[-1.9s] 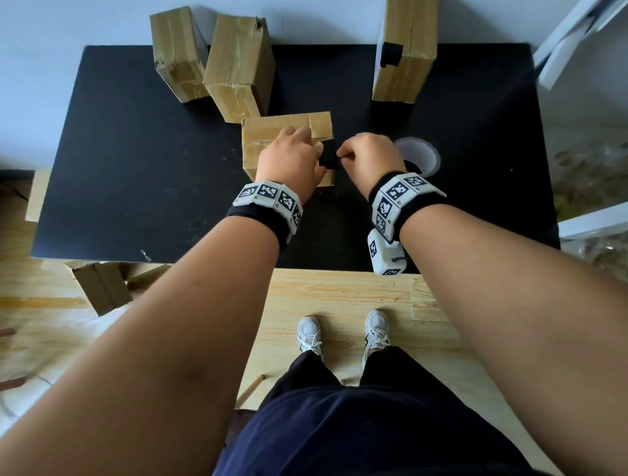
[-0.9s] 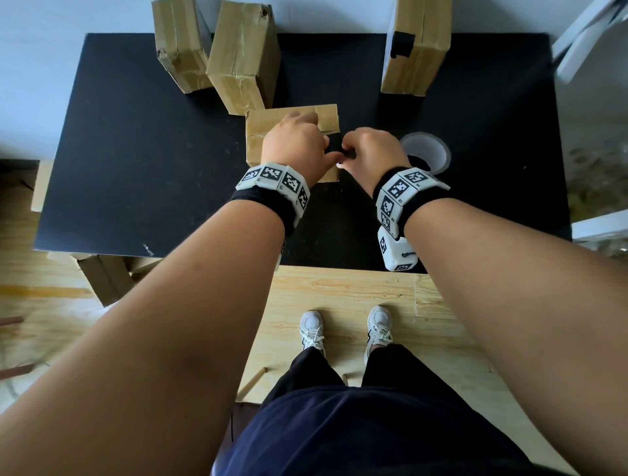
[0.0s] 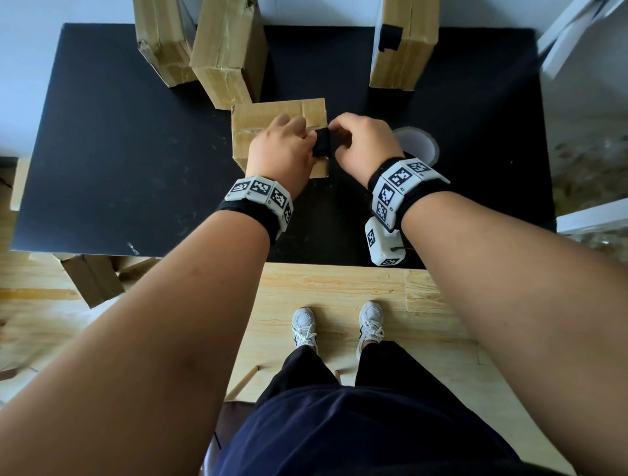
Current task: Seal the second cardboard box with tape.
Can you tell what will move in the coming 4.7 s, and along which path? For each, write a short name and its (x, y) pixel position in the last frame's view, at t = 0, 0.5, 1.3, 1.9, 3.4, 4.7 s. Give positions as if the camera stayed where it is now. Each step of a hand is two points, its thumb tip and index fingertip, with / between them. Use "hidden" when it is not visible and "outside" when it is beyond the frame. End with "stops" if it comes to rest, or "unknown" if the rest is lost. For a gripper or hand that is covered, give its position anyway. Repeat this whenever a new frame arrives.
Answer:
brown cardboard box: (279, 134) (278, 135) (279, 135) (280, 134) (320, 124) (321, 122)
left hand: (311, 160)/(305, 146) (314, 151)/(309, 136) (312, 150)/(307, 141) (312, 146)/(313, 139) (281, 128)/(273, 143) (315, 143)/(305, 158)
right hand: (342, 145)/(331, 128) (337, 147)/(317, 119) (325, 151)/(317, 124) (325, 148)/(317, 120) (326, 134)/(355, 127) (326, 135)/(350, 130)

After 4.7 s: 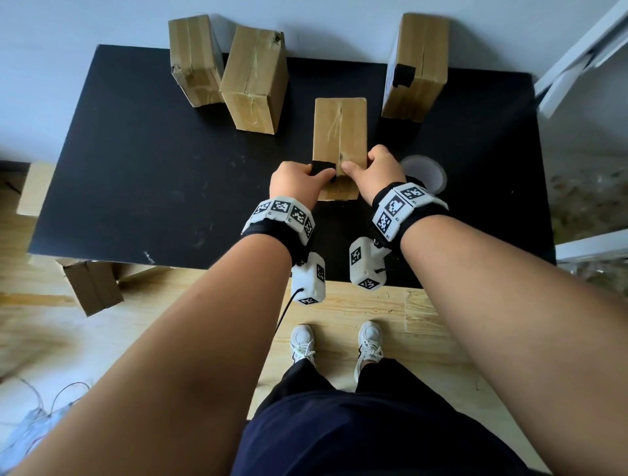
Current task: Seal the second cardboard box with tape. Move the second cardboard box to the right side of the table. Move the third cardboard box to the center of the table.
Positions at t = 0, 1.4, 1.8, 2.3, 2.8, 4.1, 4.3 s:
brown cardboard box: (339, 147) (337, 135) (343, 92) (355, 60) (357, 51) (352, 59) (352, 59)
brown cardboard box with a torn spot: (254, 78) (254, 78) (254, 78) (254, 78) (257, 74) (293, 140) (277, 131)
left hand: (334, 166)/(322, 179) (307, 159)/(310, 163) (305, 110)/(309, 95) (321, 81)/(327, 62) (231, 71)/(238, 60) (264, 159)/(277, 109) (252, 140)/(282, 111)
right hand: (345, 159)/(366, 155) (346, 150)/(363, 154) (362, 114)/(369, 104) (369, 80)/(376, 74) (304, 59)/(304, 46) (341, 129)/(338, 137) (320, 131)/(312, 143)

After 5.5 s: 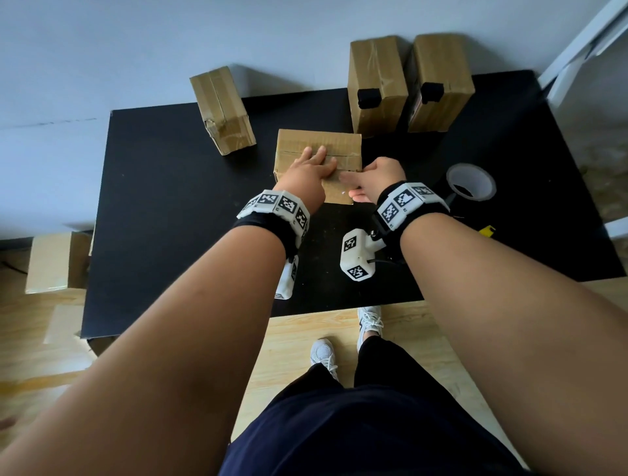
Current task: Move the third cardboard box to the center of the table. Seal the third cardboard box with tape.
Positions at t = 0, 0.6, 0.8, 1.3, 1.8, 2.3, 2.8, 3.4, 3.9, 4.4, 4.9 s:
roll of black tape: (470, 184) (470, 184) (470, 184) (467, 185) (472, 175) (447, 170) (438, 190) (426, 211) (434, 220) (410, 209) (398, 206)
left hand: (309, 183)/(335, 155) (324, 181)/(336, 154) (334, 178)/(342, 158) (420, 198)/(423, 177) (441, 191)/(432, 177) (435, 169)/(432, 168) (431, 186)/(425, 185) (415, 207)/(409, 209) (395, 198)/(390, 208) (364, 186)/(362, 201) (341, 184)/(336, 195)
right hand: (339, 175)/(357, 175) (378, 175)/(372, 187) (430, 181)/(419, 181) (476, 197)/(467, 188) (489, 191)/(477, 187) (464, 183)/(449, 174) (450, 189)/(439, 182) (426, 207)/(432, 209) (412, 202)/(441, 209) (391, 190)/(409, 199) (372, 189)/(398, 188)

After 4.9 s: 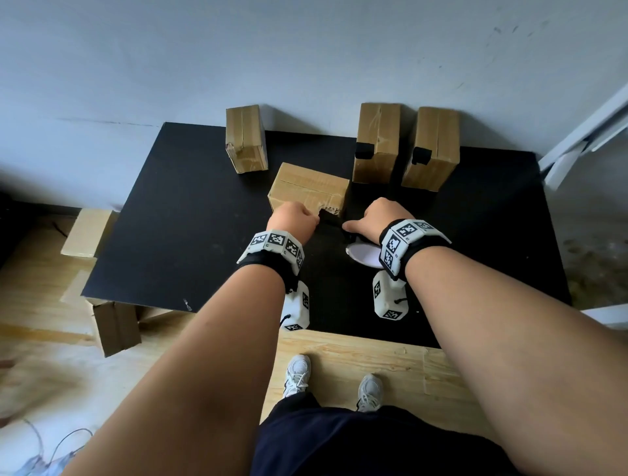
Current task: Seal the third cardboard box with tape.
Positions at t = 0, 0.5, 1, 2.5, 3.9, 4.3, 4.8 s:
brown cardboard box with a torn spot: (308, 193) (309, 196) (309, 196) (307, 198) (300, 204) stops
roll of black tape: (366, 246) (365, 226) (365, 227) (359, 227) (354, 224) (362, 219) (362, 219)
left hand: (315, 216)/(310, 225) (317, 202)/(310, 213) (316, 204)/(308, 217) (321, 213)/(329, 191) (328, 205)/(326, 184) (326, 219)/(333, 189) (353, 230)/(331, 192)
right hand: (342, 227)/(367, 231) (340, 206)/(365, 212) (340, 208)/(363, 213) (345, 209)/(361, 219) (343, 204)/(348, 209) (374, 202)/(368, 195) (413, 253)/(419, 239)

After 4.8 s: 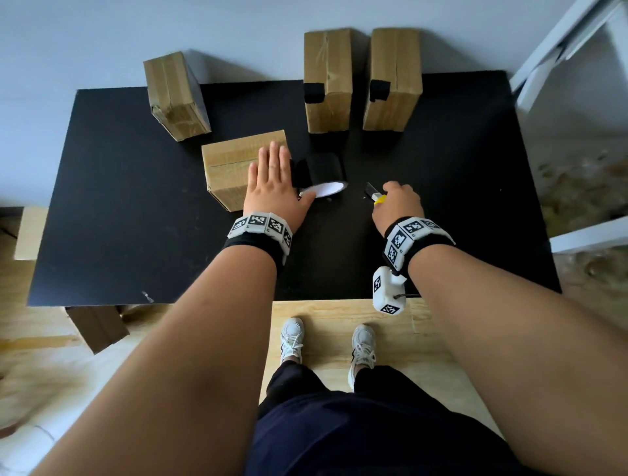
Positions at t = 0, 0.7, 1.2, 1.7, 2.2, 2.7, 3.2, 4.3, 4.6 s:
yellow and black utility knife: (380, 200) (379, 192) (331, 176) (318, 193) (315, 198) (321, 208) (362, 180) hidden hidden
left hand: (311, 188)/(280, 148) (296, 176)/(282, 145) (273, 180)/(284, 156) (278, 174)/(282, 157) (276, 180)/(283, 158) (279, 176)/(282, 160) (281, 169)/(280, 164) (294, 169)/(282, 173) (293, 163)/(280, 172)
right hand: (380, 204)/(387, 187) (378, 203)/(389, 192) (329, 182)/(327, 144) (313, 190)/(306, 157) (317, 196)/(301, 157) (322, 201)/(306, 172) (357, 179)/(354, 155) (314, 162)/(312, 144) (311, 172)/(309, 163)

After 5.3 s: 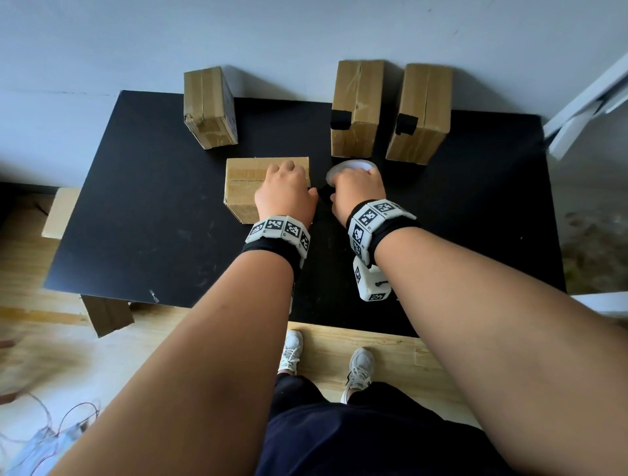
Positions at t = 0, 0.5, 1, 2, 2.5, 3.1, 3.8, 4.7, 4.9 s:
roll of black tape: (350, 177) (352, 174) (402, 178) (385, 205) stops
left hand: (312, 186)/(300, 183) (313, 186)/(299, 182) (314, 186)/(299, 173) (263, 208)/(287, 181) (263, 204)/(291, 179) (272, 199)/(286, 178) (271, 214)/(298, 177) (273, 216)/(299, 176) (277, 209)/(299, 175)
right hand: (337, 189)/(340, 184) (333, 188)/(335, 187) (380, 190)/(385, 183) (320, 194)/(313, 182) (300, 186)/(306, 204) (293, 188)/(306, 200) (316, 207)/(314, 187) (324, 206)/(321, 207) (320, 207)/(318, 206)

